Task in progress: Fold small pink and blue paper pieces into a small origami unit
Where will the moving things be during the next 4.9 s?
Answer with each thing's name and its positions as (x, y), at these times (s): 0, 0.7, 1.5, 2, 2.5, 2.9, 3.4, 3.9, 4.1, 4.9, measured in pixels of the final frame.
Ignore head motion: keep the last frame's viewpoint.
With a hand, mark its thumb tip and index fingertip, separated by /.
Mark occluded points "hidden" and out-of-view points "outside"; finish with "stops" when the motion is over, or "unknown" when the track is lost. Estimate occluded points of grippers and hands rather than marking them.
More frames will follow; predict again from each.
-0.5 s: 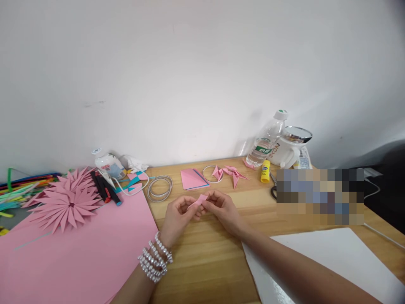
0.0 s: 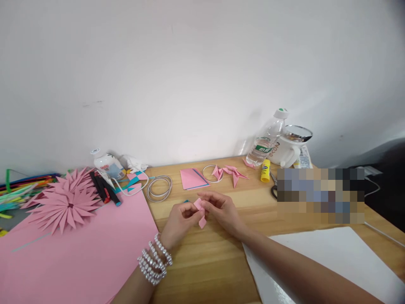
left hand: (206, 212)/(203, 218) (201, 204)/(207, 206) (195, 200)/(203, 208) (198, 207)/(200, 213) (202, 210)/(202, 209) (200, 208)/(200, 207) (200, 207)/(199, 206) (200, 207)/(198, 207) (200, 207)/(198, 207) (200, 207)/(201, 213)
right hand: (203, 202)/(200, 198) (204, 200)/(207, 208) (202, 205)/(205, 209) (201, 208)/(204, 212) (201, 207)/(205, 210) (201, 205)/(204, 210) (200, 206)/(200, 206) (199, 208)/(199, 208) (199, 210)/(201, 210) (198, 212)/(204, 210)

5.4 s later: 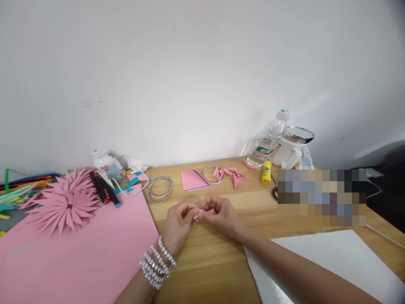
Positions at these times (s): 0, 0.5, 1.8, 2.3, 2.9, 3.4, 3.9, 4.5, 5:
small folded pink paper: (198, 214) (201, 207) (201, 208) (200, 212) (202, 206) (202, 203) (197, 205) (201, 204) (201, 204)
left hand: (201, 209)/(200, 216) (203, 208)/(202, 211) (202, 207)/(200, 212) (201, 206)/(200, 214) (199, 204)/(197, 204) (202, 206)/(205, 217) (201, 207)/(200, 215) (198, 205)/(197, 210) (201, 209)/(198, 208)
right hand: (198, 215)/(202, 211) (201, 209)/(203, 208) (200, 208)/(206, 209) (197, 213)/(204, 212) (200, 212)/(202, 203) (203, 203)/(204, 203) (201, 206)/(197, 207) (201, 206)/(201, 207) (203, 202)/(206, 207)

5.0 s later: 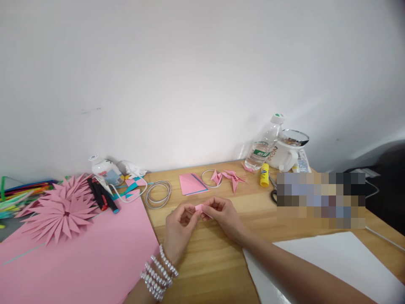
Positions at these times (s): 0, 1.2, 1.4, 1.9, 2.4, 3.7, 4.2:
small folded pink paper: (200, 209) (206, 219) (205, 218) (197, 215) stops
left hand: (200, 213)/(197, 212) (200, 221)/(205, 223) (202, 218)/(205, 219) (199, 211)/(201, 216) (199, 214)/(199, 217) (198, 211)/(198, 216) (197, 209)/(200, 219)
right hand: (201, 207)/(205, 212) (201, 210)/(206, 217) (201, 209)/(204, 215) (199, 212)/(202, 215) (197, 220)/(198, 217) (198, 216)/(197, 215) (199, 215)/(202, 212)

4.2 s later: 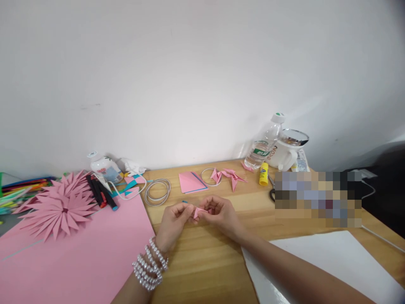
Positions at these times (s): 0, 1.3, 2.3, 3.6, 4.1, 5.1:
left hand: (197, 207)/(199, 217) (196, 209)/(198, 217) (200, 211)/(197, 218) (201, 211)/(198, 218) (199, 211)/(197, 216) (194, 206)/(192, 209)

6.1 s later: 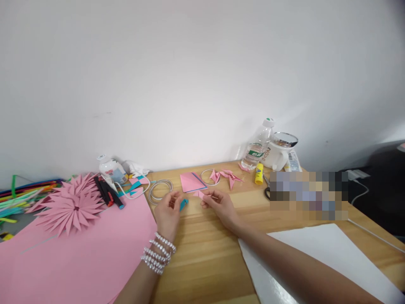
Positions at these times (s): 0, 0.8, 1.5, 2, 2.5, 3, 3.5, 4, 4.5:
small folded blue paper: (184, 204) (189, 202) (190, 202) (198, 204) (193, 201) (195, 201) stops
left hand: (183, 197)/(181, 193) (191, 202)/(187, 192) (195, 203)/(192, 201) (199, 205)/(197, 206) (198, 203)/(195, 206) (198, 206)/(197, 205) (199, 207)/(198, 205) (199, 208)/(197, 201) (198, 205)/(196, 198)
right hand: (204, 197)/(202, 198) (206, 195)/(204, 193) (203, 201)/(201, 197) (206, 196)/(205, 194) (200, 206)/(198, 200) (200, 206)/(205, 206) (201, 207)/(203, 206) (202, 207)/(198, 204) (201, 206)/(203, 204)

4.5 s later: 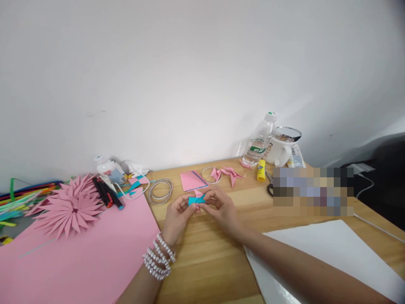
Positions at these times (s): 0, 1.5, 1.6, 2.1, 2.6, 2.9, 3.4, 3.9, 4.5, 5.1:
left hand: (199, 205)/(197, 198) (200, 207)/(200, 206) (199, 207)/(199, 205) (196, 206)/(196, 204) (196, 207)/(194, 207) (198, 208)/(197, 206) (200, 209)/(199, 210) (202, 211)/(200, 209) stops
right hand: (202, 206)/(204, 203) (201, 204)/(201, 199) (202, 203)/(202, 200) (203, 211)/(193, 214) (199, 216)/(191, 216) (200, 213)/(194, 214) (199, 211)/(202, 209) (198, 211)/(199, 206) (201, 207)/(203, 206) (200, 206)/(201, 208)

